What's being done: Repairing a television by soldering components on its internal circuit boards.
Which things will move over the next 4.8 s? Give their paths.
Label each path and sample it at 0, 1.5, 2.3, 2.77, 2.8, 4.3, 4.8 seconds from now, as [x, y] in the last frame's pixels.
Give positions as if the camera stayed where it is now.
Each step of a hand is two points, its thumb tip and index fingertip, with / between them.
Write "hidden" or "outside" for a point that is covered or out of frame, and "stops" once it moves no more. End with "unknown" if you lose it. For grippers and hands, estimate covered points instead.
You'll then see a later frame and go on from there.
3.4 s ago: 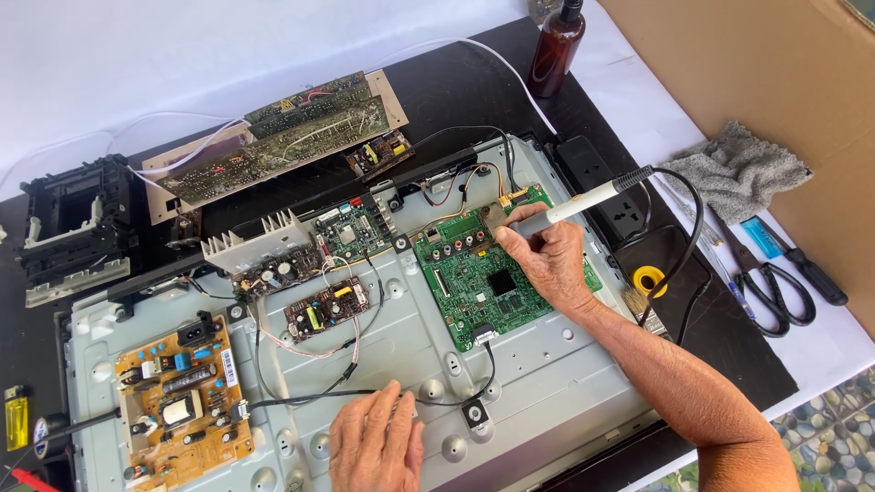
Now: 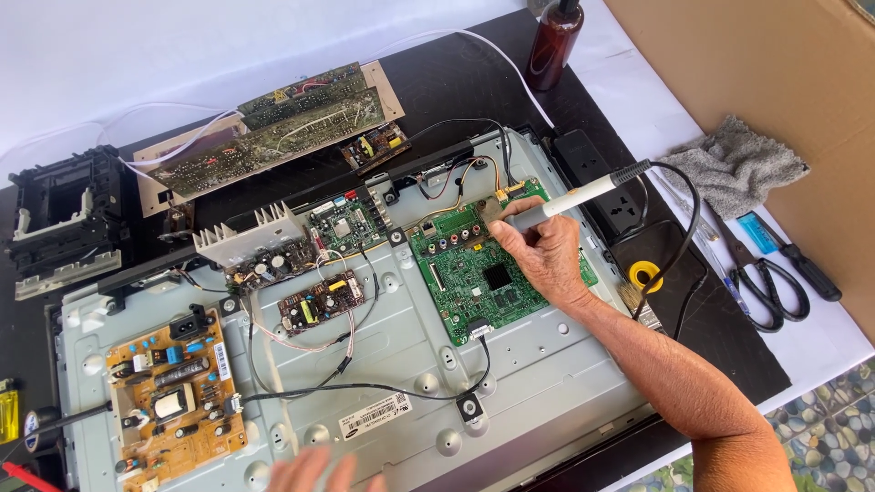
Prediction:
left hand: [379, 477]/[349, 456] [483, 412]/[476, 390] [488, 413]/[482, 390] stops

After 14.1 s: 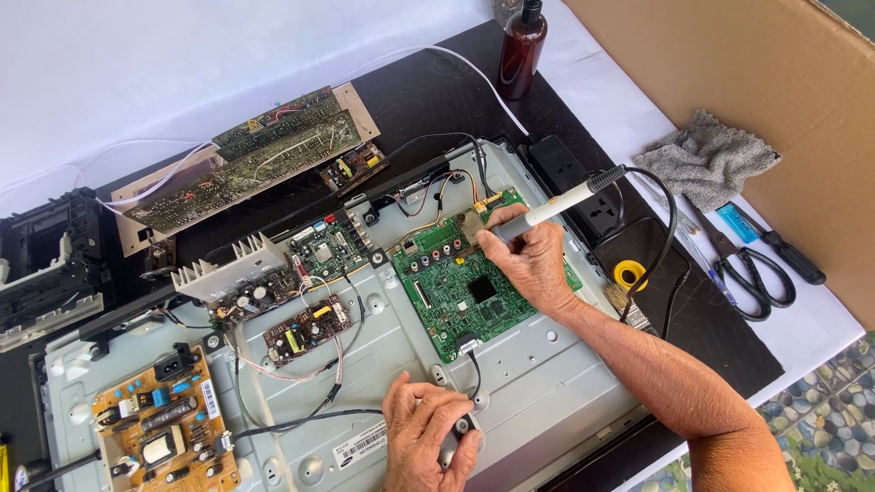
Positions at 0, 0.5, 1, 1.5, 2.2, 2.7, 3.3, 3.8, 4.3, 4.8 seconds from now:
white and grey soldering iron: [536, 215] [540, 213] [549, 208] [562, 197] [556, 203] [551, 208] [534, 220] [527, 222] stops
left hand: [477, 431]/[473, 406] [478, 431]/[474, 406] [461, 462]/[455, 430] [432, 455]/[422, 425] [429, 455]/[423, 433] [430, 456]/[424, 435] stops
right hand: [481, 233]/[487, 242] [483, 232]/[492, 247] [489, 225]/[496, 244] [506, 212]/[509, 218] [500, 218]/[506, 226] [497, 221]/[503, 234] [479, 245]/[486, 250] stops

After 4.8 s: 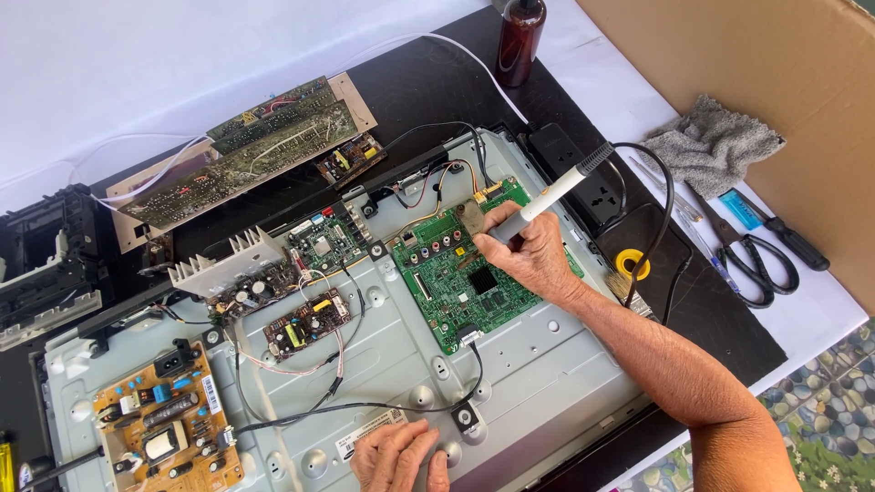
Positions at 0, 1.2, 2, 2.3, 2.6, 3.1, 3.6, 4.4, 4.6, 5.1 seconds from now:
left hand: [439, 446]/[435, 432] [438, 456]/[436, 439] outside outside outside outside/[422, 489] [437, 491]/[433, 476] [452, 463]/[447, 459] stops

